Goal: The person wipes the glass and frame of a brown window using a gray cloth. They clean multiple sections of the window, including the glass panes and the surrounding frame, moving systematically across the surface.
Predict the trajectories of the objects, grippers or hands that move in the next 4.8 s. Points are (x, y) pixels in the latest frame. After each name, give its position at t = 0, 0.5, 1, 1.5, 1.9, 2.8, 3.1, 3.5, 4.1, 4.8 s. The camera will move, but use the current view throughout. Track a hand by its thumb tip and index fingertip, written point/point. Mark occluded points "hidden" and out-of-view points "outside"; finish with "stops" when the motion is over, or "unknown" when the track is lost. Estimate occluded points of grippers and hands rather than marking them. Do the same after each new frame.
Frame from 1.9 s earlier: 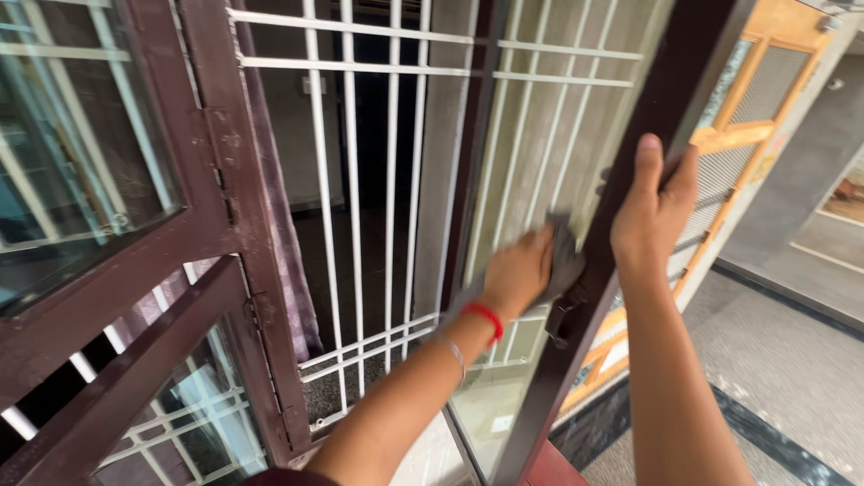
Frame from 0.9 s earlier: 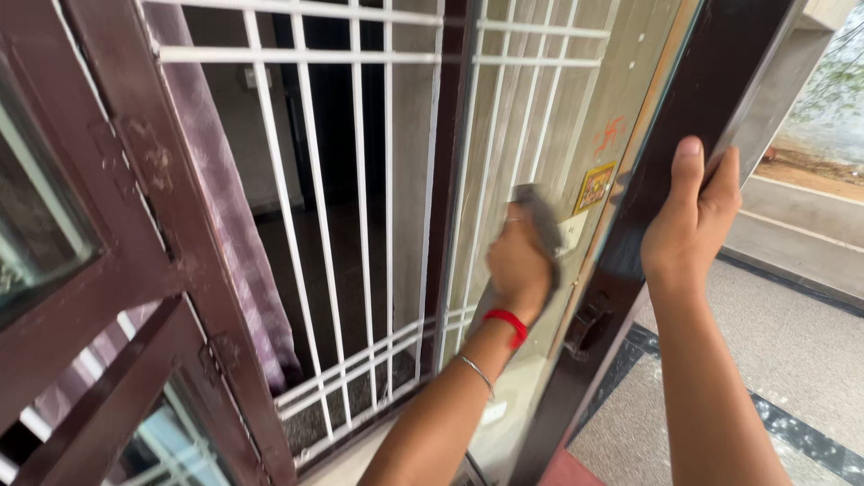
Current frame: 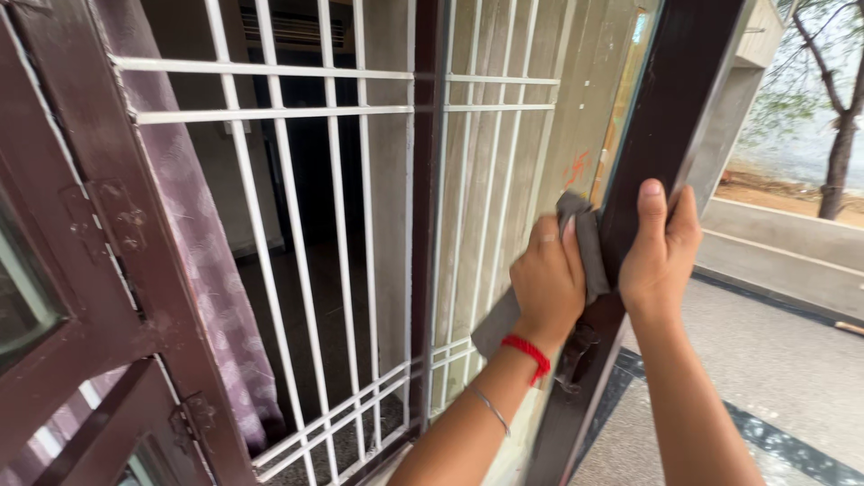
gray cloth: (578, 257) (508, 250) (540, 238) (529, 305) (460, 298) (324, 341) (265, 259) (248, 324) (214, 223) (156, 96)
tall brown-framed glass window sash: (547, 203) (552, 215) (546, 233) (524, 240) (468, 246) (346, 277) (320, 272) (296, 221) (303, 189) (326, 176)
left hand: (561, 225)/(556, 229) (490, 213)/(481, 208) (529, 223)/(520, 207) (530, 245)/(526, 224) (462, 238)/(458, 191) (280, 182)/(283, 117) (164, 176)/(219, 134) (124, 177)/(224, 171) (109, 165)/(216, 174) (44, 163)/(142, 161)
right hand: (654, 182)/(654, 221) (650, 180)/(649, 215) (654, 176)/(654, 211) (601, 183)/(601, 201) (469, 302)/(499, 236) (294, 320)/(353, 275) (251, 243)/(297, 177) (223, 288)/(281, 242) (199, 203)/(250, 143) (110, 72)/outside

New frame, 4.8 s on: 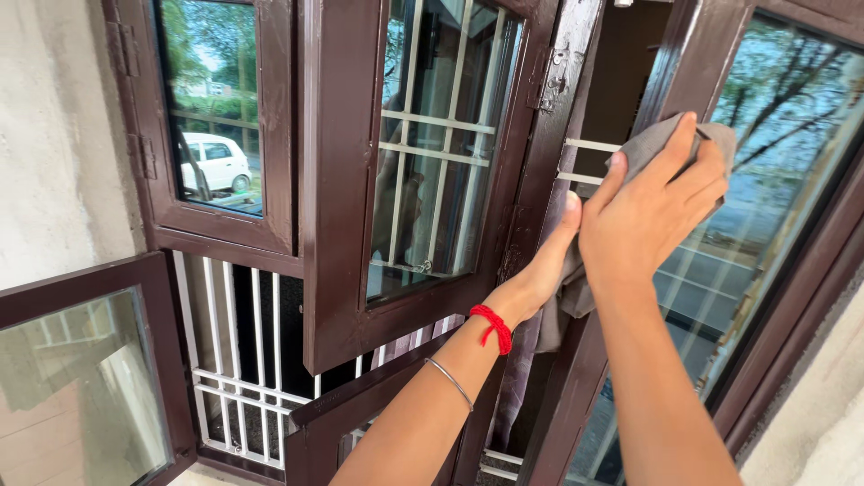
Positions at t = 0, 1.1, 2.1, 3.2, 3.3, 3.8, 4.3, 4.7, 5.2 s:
gray cloth: (635, 182) (614, 222) (610, 282) (576, 344) (566, 360) (594, 282) (567, 351) (582, 311) (585, 346)
tall brown-framed glass window sash: (722, 263) (691, 270) (683, 306) (672, 301) (667, 304) (659, 310) (655, 291) (666, 306) (682, 322)
left hand: (567, 205)/(584, 210) (570, 208)/(592, 226) (592, 227)/(606, 250) (604, 246)/(618, 271) (606, 250)/(613, 268) (581, 250)/(603, 284) (581, 265)/(561, 311) (584, 271)/(579, 321) (606, 292)/(584, 313)
right hand: (616, 165)/(688, 130) (602, 208)/(668, 181) (596, 271)/(660, 250) (559, 328)/(619, 315) (551, 345)/(609, 332) (584, 275)/(641, 258) (553, 338)/(608, 323) (562, 303)/(617, 289) (564, 334)/(616, 317)

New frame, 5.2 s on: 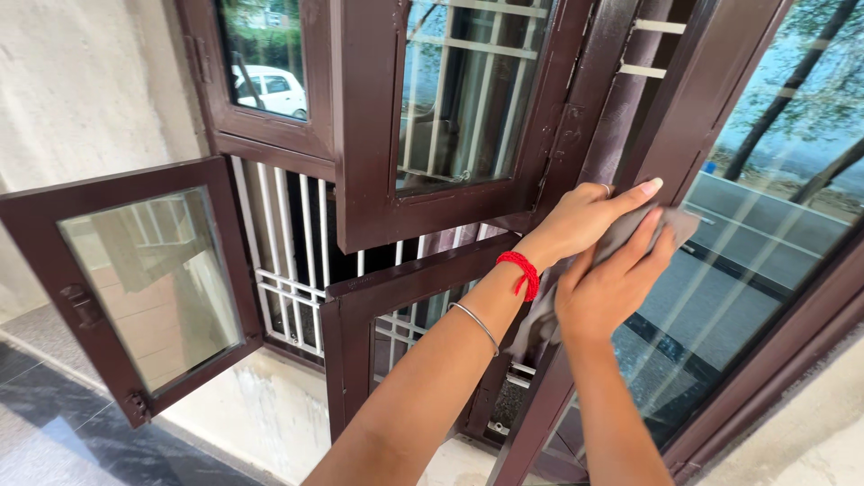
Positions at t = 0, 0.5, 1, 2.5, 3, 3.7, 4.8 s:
gray cloth: (614, 250) (609, 274) (631, 256) (567, 370) (592, 307) (577, 335) (629, 290)
tall brown-framed glass window sash: (736, 229) (733, 239) (750, 243) (719, 264) (718, 256) (715, 257) (710, 263)
left hand: (649, 191)/(623, 222) (654, 194)/(606, 234) (664, 195)/(619, 238) (663, 227)/(660, 231) (656, 225)/(654, 233) (650, 233)/(651, 241) (617, 215)/(621, 225)
right hand: (593, 238)/(655, 218) (584, 269)/(645, 252) (595, 247)/(670, 225) (553, 353)/(626, 349) (579, 290)/(661, 276) (562, 326)/(632, 314) (620, 286)/(662, 237)

